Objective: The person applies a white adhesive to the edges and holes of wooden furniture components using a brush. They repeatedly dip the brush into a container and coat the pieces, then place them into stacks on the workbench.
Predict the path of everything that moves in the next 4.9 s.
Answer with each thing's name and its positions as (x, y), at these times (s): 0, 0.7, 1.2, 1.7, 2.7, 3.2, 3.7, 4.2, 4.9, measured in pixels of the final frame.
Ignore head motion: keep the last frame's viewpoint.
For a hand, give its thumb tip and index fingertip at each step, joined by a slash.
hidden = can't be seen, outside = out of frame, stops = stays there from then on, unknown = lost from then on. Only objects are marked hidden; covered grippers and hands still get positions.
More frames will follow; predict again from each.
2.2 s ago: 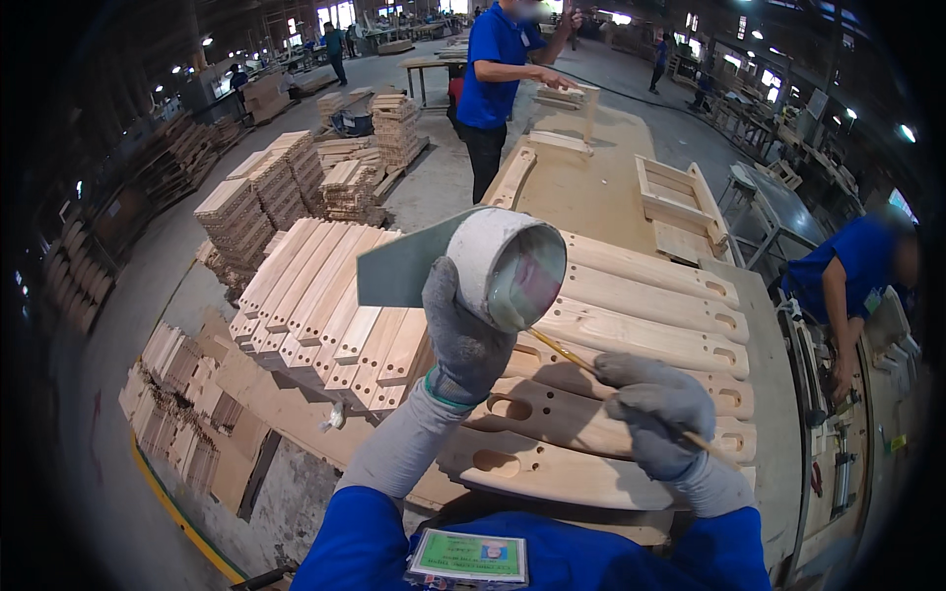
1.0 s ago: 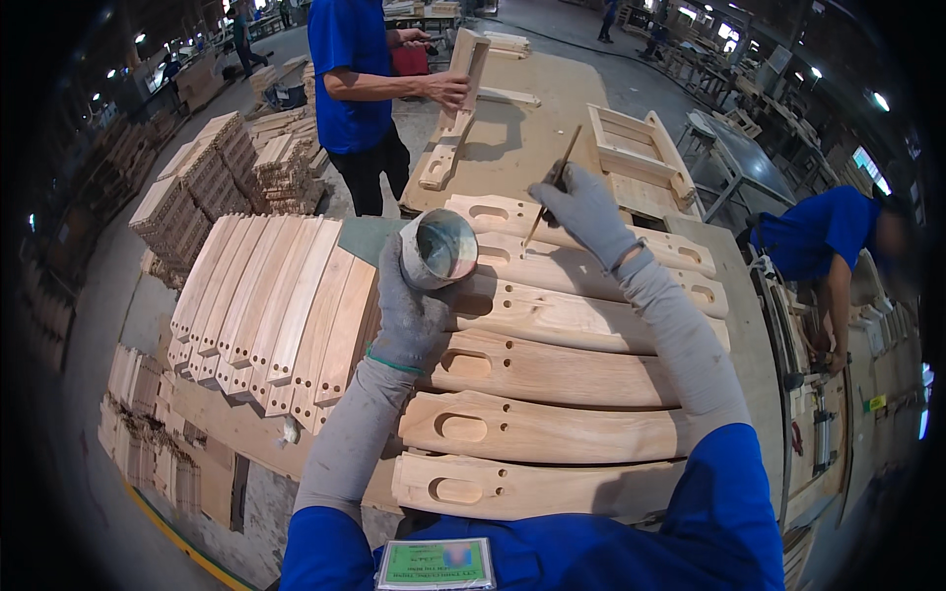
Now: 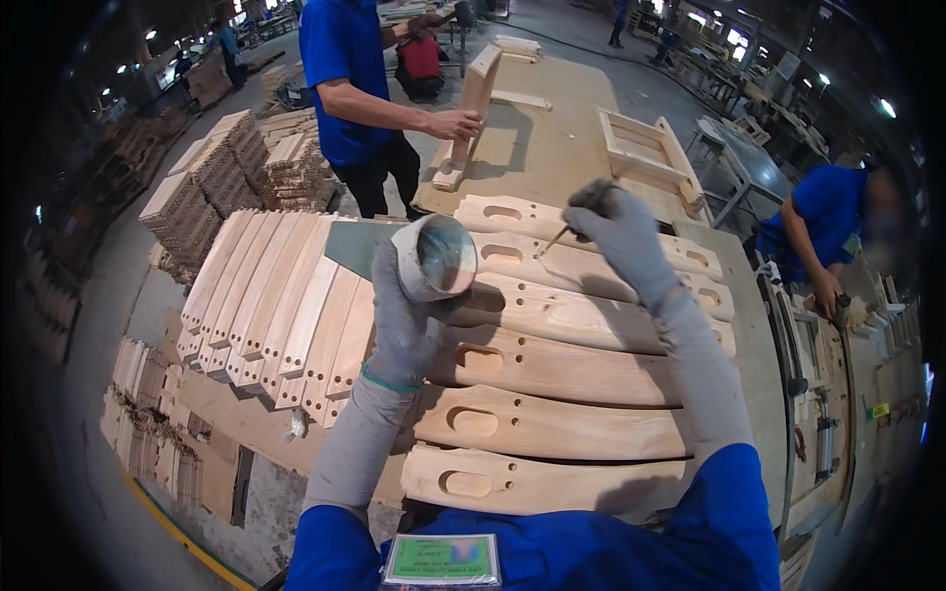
white glue cup with green base plate: (432, 259) (406, 375) (421, 310) (437, 302) (434, 306) (458, 349) (556, 412) (659, 418) (607, 396)
thin glue applicator stick: (573, 222) (591, 487) (581, 274) (551, 243) (546, 242) (600, 343) (650, 543) (730, 502) (727, 212)
left hand: (451, 278)/(422, 230) (313, 400)/(365, 356) (408, 324)/(415, 277) (437, 314)/(434, 276) (432, 335)/(411, 287) (462, 391)/(399, 332) (559, 422)/(492, 438) (636, 461)/(611, 389) (614, 429)/(591, 378)
right hand: (572, 214)/(577, 211) (566, 501)/(557, 499) (593, 248)/(593, 252) (532, 247)/(548, 252) (526, 257)/(542, 253) (584, 351)/(587, 327) (642, 546)/(649, 544) (720, 509)/(726, 506) (724, 204)/(721, 208)

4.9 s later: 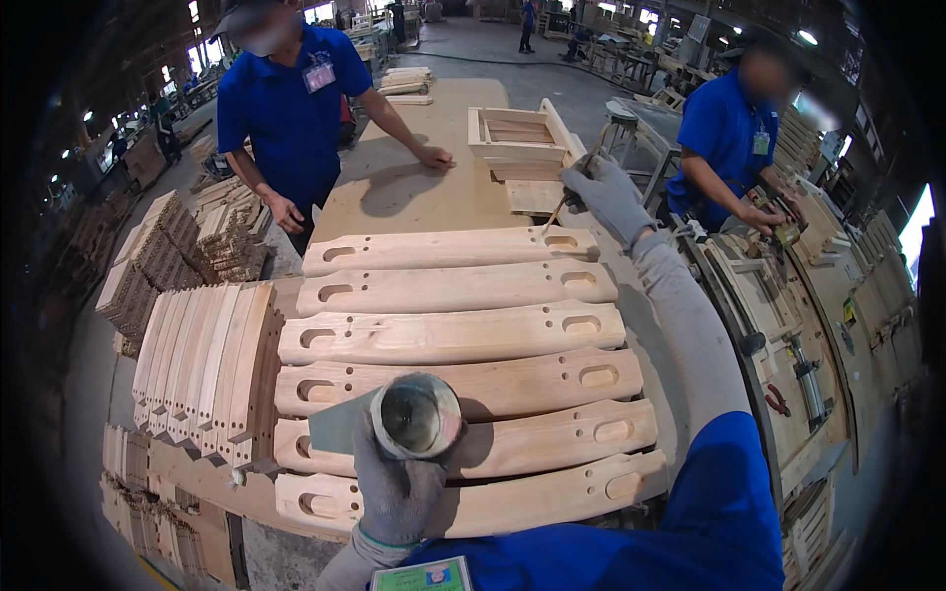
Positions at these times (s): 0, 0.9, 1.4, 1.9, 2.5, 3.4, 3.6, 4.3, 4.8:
white glue cup with green base plate: (415, 417) (418, 430) (425, 424) (426, 408) (381, 439) (431, 423) (425, 429) (428, 433) (434, 433)
thin glue applicator stick: (573, 180) (546, 176) (550, 186) (574, 411) (536, 559) (592, 216) (563, 216) (550, 223) (559, 226)
left hand: (434, 450)/(393, 401) (368, 430)/(402, 409) (440, 451)/(404, 409) (434, 434)/(376, 407) (299, 484)/(330, 387) (448, 455)/(404, 411) (445, 466)/(388, 422) (450, 465)/(396, 425) (445, 466)/(399, 420)
right hand: (563, 173)/(567, 179) (529, 174)/(539, 180) (537, 184)/(549, 188) (546, 413)/(546, 389) (521, 562)/(527, 554) (580, 207)/(587, 217) (551, 214)/(559, 219) (539, 208)/(550, 208) (547, 214)/(559, 213)

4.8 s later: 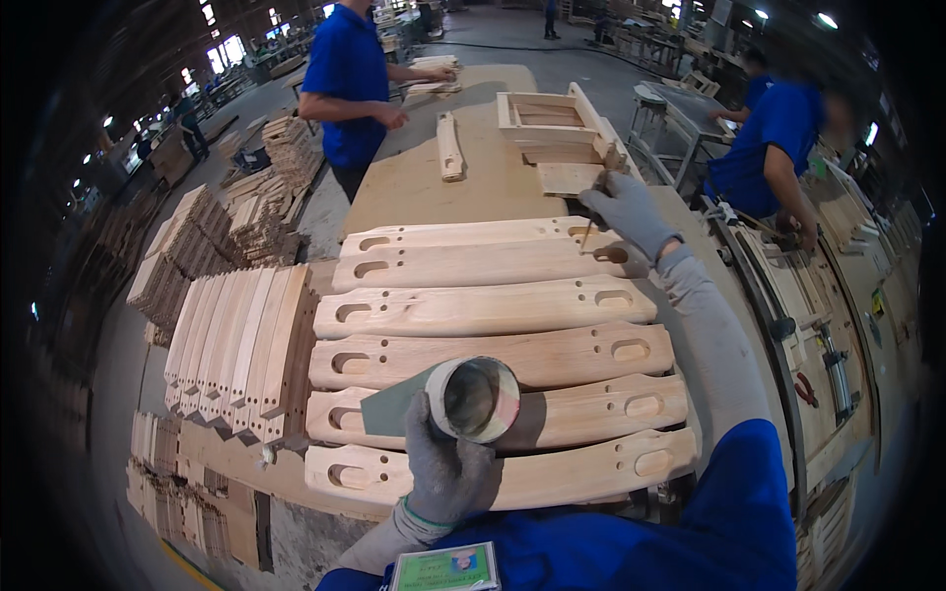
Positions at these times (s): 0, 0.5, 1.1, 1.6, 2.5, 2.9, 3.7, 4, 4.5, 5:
white glue cup with green base plate: (471, 400) (461, 396) (386, 509) outside hidden hidden hidden hidden hidden hidden
thin glue applicator stick: (597, 204) (593, 292) (585, 553) (255, 560) hidden hidden hidden hidden hidden hidden
left hand: (480, 435)/(438, 387) (456, 427)/(432, 378) (338, 523)/(353, 457) outside unknown
right hand: (585, 191)/(597, 192) (602, 278)/(607, 269) (566, 556)/(568, 560) (270, 566)/(266, 557) outside outside unknown

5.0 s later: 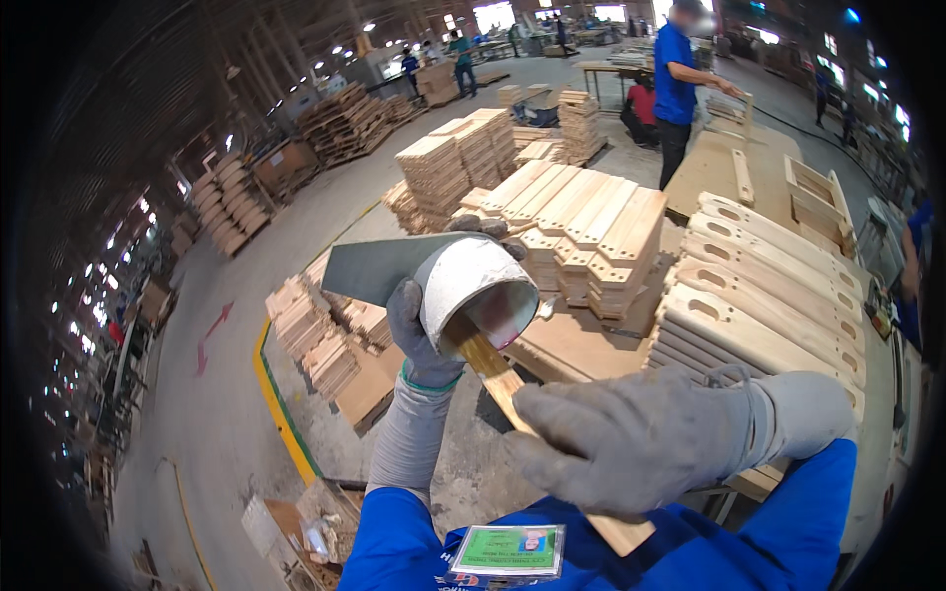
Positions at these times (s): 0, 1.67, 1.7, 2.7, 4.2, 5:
white glue cup with green base plate: (475, 293) (656, 176) (660, 175) (652, 197) (549, 231) (496, 289)
thin glue applicator stick: hidden (570, 112) (575, 113) (594, 120) (472, 232) (422, 300)
flat wooden spatula: (532, 421) (712, 248) (712, 247) (726, 227) (585, 293) (585, 284)
left hand: (389, 285)/(471, 220) (634, 122)/(666, 135) (631, 122)/(666, 132) (650, 134)/(675, 159) (524, 236)/(537, 213) (463, 294)/(465, 303)
right hand: (574, 464)/(527, 437) (712, 307)/(693, 266) (708, 307)/(693, 262) (739, 291)/(726, 253) (609, 314)/(598, 309) (624, 298)/(612, 294)

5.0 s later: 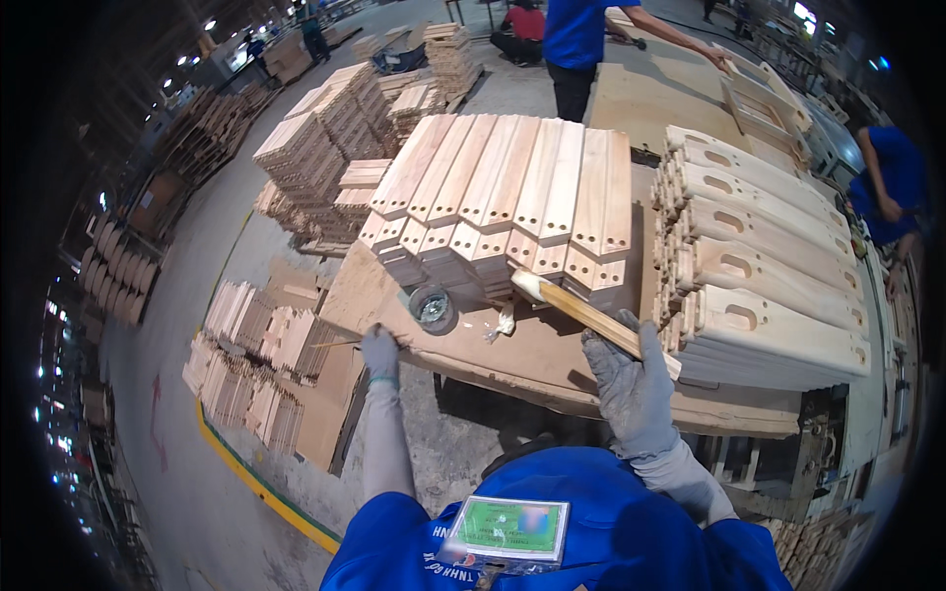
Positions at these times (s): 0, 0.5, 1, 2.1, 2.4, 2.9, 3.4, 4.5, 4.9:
thin glue applicator stick: (347, 343) (601, 237) (801, 295) (872, 324) (865, 306) (867, 298) (873, 210) (853, 211) (853, 221)
flat wooden spatula: (597, 321) (590, 296) (788, 316) (805, 285) (800, 304) (811, 302) (790, 277) (770, 272) (774, 273)
left hand: (394, 317)/(401, 326) (619, 300)/(625, 324) (796, 333)/(775, 370) (804, 306)/(789, 303) (800, 304)/(792, 312) (811, 300)/(801, 316) (790, 273)/(787, 291) (770, 267)/(765, 272) (771, 270)/(766, 275)
right hand: (651, 326)/(628, 317) (616, 379)/(638, 324) (783, 346)/(807, 313) (863, 311)/(870, 309) (863, 311)/(871, 307) (866, 303)/(871, 295) (866, 201)/(865, 210) (843, 204)/(845, 215) (842, 212)/(843, 224)

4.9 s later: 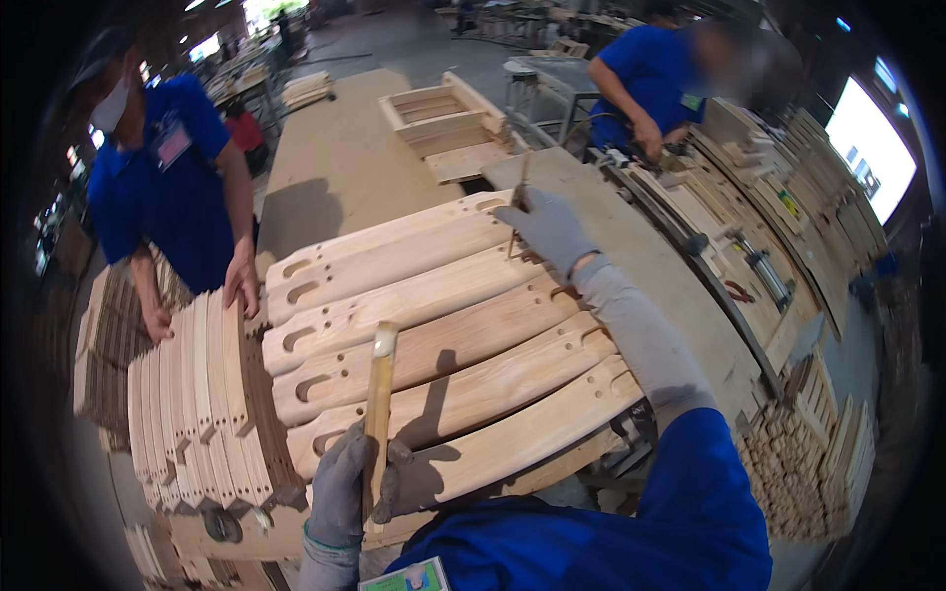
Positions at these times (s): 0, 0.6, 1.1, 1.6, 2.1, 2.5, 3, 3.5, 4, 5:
thin glue applicator stick: (517, 205) (543, 282) (588, 402) (588, 403) (582, 231) (540, 240) (535, 226) (545, 241) (590, 300) (342, 313)
flat wooden spatula: (377, 418) (381, 442) (439, 474) (450, 477) (423, 449) (405, 444) (404, 442) (414, 446) (425, 472) (291, 521)
left hand: (353, 438)/(376, 420) (352, 433)/(383, 428) (417, 492)/(455, 477) (430, 491)/(468, 504) (405, 459)/(438, 460) (386, 456)/(412, 440) (384, 454)/(412, 438) (395, 458)/(424, 446) (403, 479)/(443, 494) (277, 535)/(298, 509)
right hand: (489, 213)/(506, 218) (551, 283)/(549, 273) (571, 408)/(587, 399) (578, 410)/(590, 398) (558, 241)/(566, 242) (522, 252)/(535, 256) (515, 242)/(527, 240) (524, 254)/(535, 259) (562, 298)/(564, 291) (330, 332)/(343, 324)

